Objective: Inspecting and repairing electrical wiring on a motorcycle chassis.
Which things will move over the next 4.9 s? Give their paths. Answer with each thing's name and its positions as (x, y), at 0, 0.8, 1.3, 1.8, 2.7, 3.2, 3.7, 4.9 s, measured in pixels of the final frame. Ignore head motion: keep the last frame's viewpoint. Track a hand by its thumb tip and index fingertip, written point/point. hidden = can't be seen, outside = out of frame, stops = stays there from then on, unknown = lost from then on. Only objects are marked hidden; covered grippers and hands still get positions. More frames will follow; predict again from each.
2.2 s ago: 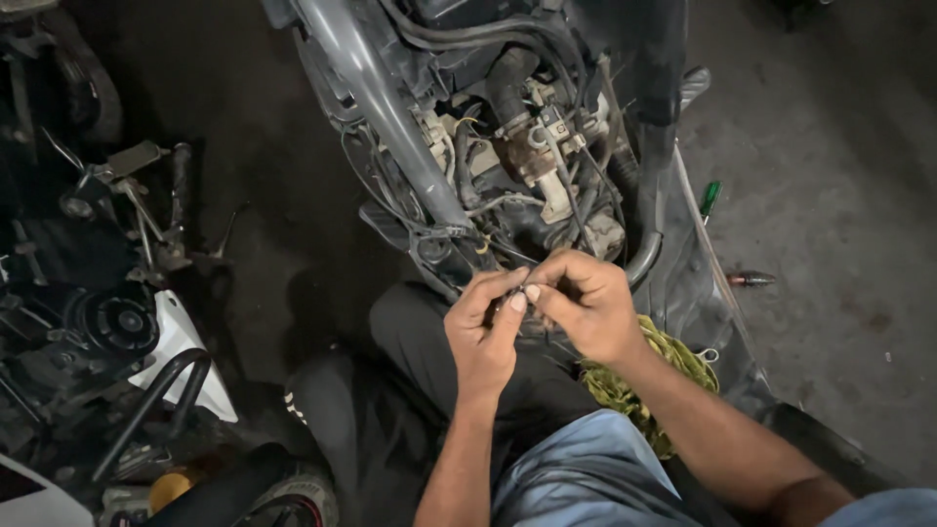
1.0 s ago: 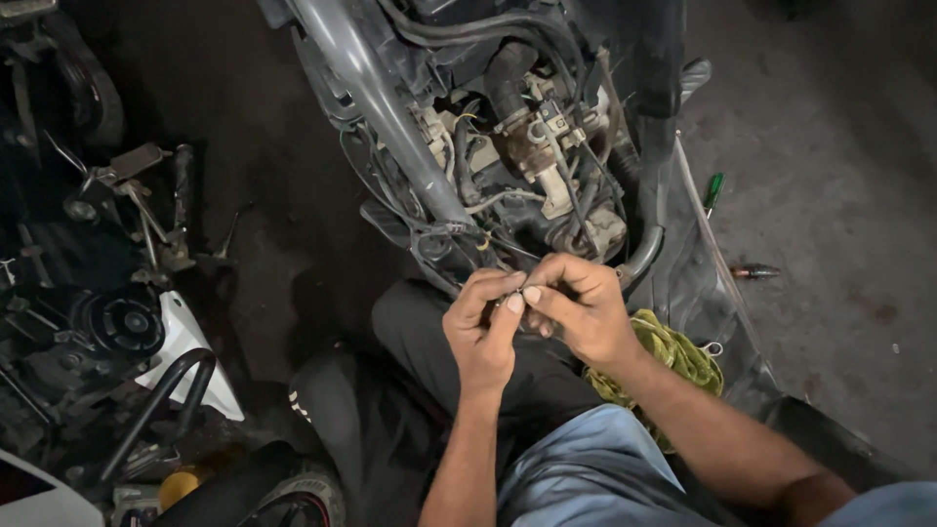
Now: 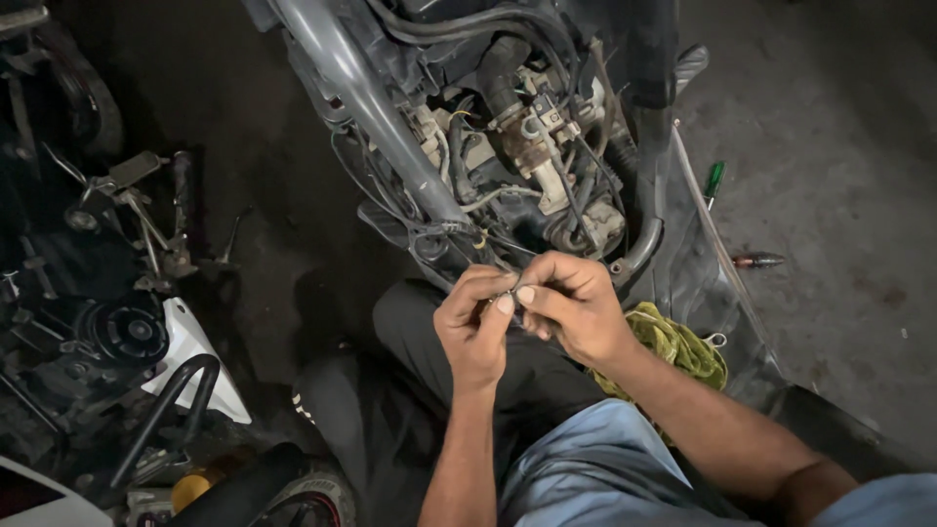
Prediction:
small electrical connector with thin wires: (508, 293) (508, 291) (508, 288) (517, 275) stops
left hand: (509, 297)/(511, 283) (510, 293)/(510, 279) (509, 292)/(511, 278) (517, 286)/(516, 260) stops
right hand: (526, 288)/(525, 294) (520, 288)/(522, 294) (520, 284)/(520, 288) (534, 275)/(533, 266) stops

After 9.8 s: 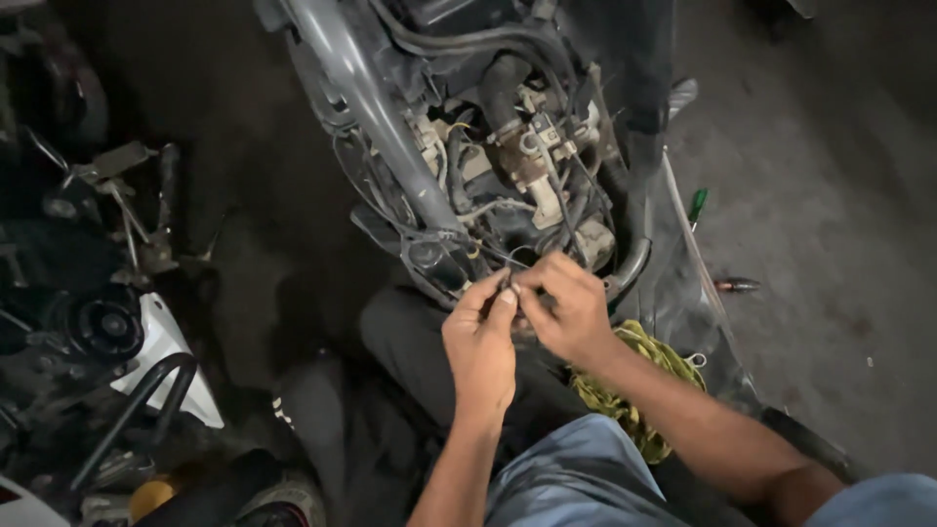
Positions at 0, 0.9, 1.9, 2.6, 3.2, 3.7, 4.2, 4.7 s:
small electrical connector with thin wires: (507, 283) (507, 280) (500, 276) (506, 271) (439, 253) (419, 234) (489, 259) (511, 262)
left hand: (509, 289)/(509, 270) (508, 287)/(508, 268) (503, 287)/(503, 268) (506, 282)/(508, 262) (442, 261)/(446, 238) (423, 245)/(429, 220) (488, 266)/(488, 235) (513, 272)/(516, 244)
right hand: (521, 280)/(522, 275) (518, 279)/(520, 273) (514, 278)/(514, 273) (524, 261)/(526, 258) (547, 273)/(541, 261) (538, 287)/(537, 280) (521, 267)/(519, 260) (526, 261)/(529, 256)

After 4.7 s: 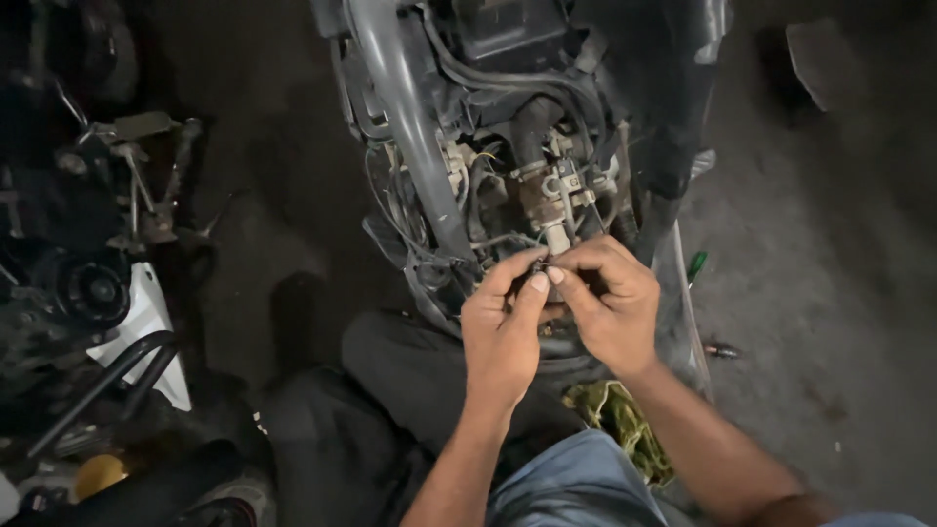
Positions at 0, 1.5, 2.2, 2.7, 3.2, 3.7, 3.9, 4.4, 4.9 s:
small electrical connector with thin wires: (539, 268) (522, 273) (527, 283) (528, 287) stops
left hand: (539, 277)/(544, 252) (518, 285)/(523, 263) (518, 287)/(529, 269) (531, 295)/(540, 278) (536, 297)/(541, 286) stops

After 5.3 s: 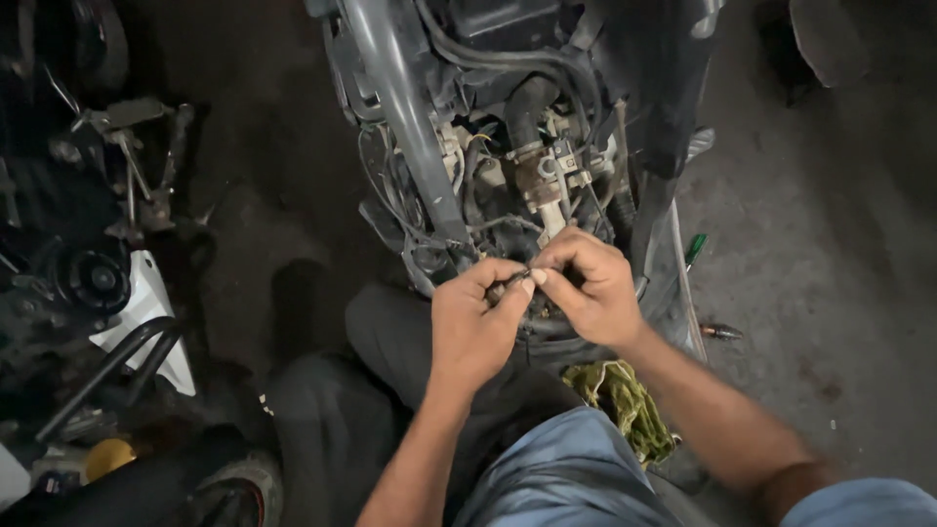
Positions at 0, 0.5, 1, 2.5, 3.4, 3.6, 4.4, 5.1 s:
small electrical connector with thin wires: (515, 280) (511, 283) (510, 285) (503, 280) (497, 276) (502, 276) (497, 276) (491, 282)
left hand: (526, 285)/(530, 279) (523, 283)/(526, 277) (522, 280)/(522, 274) (513, 281)/(509, 277) (510, 279)/(507, 283) (513, 281)/(511, 283) (507, 276)/(503, 280) (502, 283)/(496, 281)
right hand: (539, 270)/(545, 268) (535, 269)/(540, 266) (534, 271)/(539, 268) (527, 269)/(533, 265) (523, 267)/(527, 265) (526, 269)/(529, 266) (517, 267)/(520, 263) (514, 271)/(519, 265)

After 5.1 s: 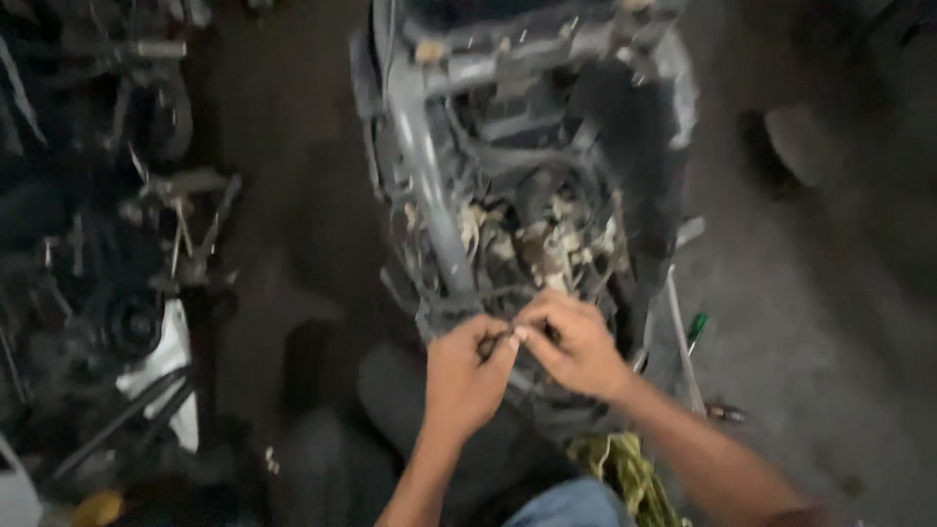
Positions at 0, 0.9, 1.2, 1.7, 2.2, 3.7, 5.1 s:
small electrical connector with thin wires: (501, 335) (503, 331) (499, 333) (502, 334) (501, 337) (514, 322) (510, 326)
left hand: (511, 336)/(506, 335) (511, 334)/(505, 329) (510, 333)/(505, 327) (511, 334)/(506, 330) (512, 339)/(509, 336) (512, 332)/(520, 313) (503, 332)/(513, 312)

